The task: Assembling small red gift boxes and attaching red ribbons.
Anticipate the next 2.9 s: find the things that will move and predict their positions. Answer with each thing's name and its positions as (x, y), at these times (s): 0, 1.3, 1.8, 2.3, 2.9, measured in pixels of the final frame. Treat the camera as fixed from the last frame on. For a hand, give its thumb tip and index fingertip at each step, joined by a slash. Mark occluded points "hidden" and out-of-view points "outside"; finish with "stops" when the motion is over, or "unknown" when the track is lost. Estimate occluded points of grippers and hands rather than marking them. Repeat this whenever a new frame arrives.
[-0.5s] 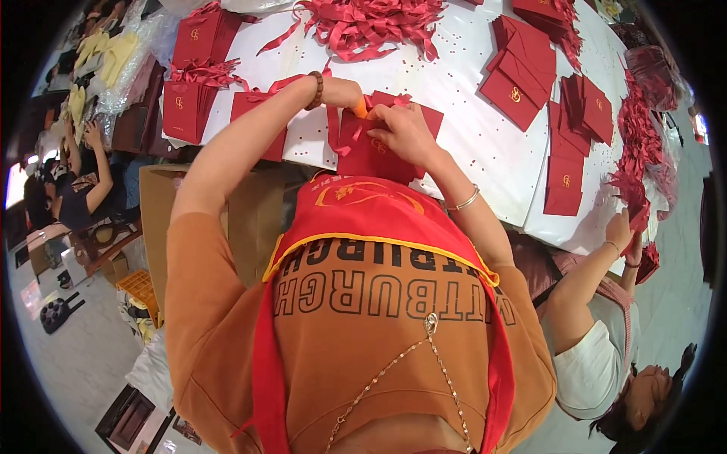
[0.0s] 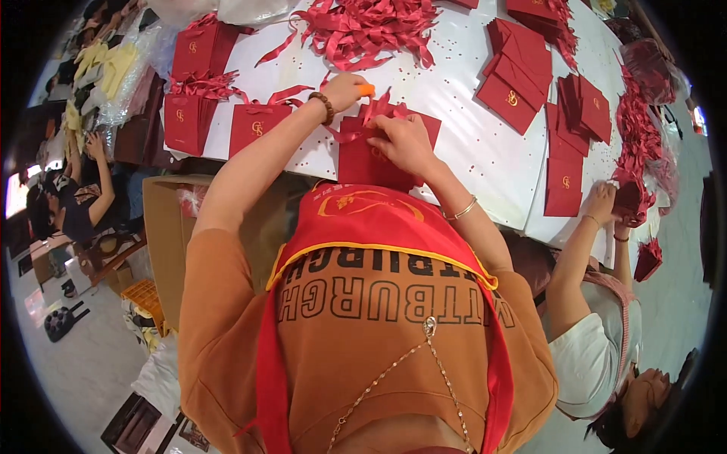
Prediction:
red paper gift bag with gold logo: (377, 155) (390, 152) stops
red satin ribbon: (370, 111) (396, 105) (401, 115) stops
left hand: (375, 91)/(369, 96) (383, 116)/(386, 110) (402, 138)/(402, 135) (403, 136)/(406, 126) (403, 135)/(407, 123)
right hand: (373, 143)/(372, 130) (408, 139)/(416, 127) (409, 141)/(416, 130) stops

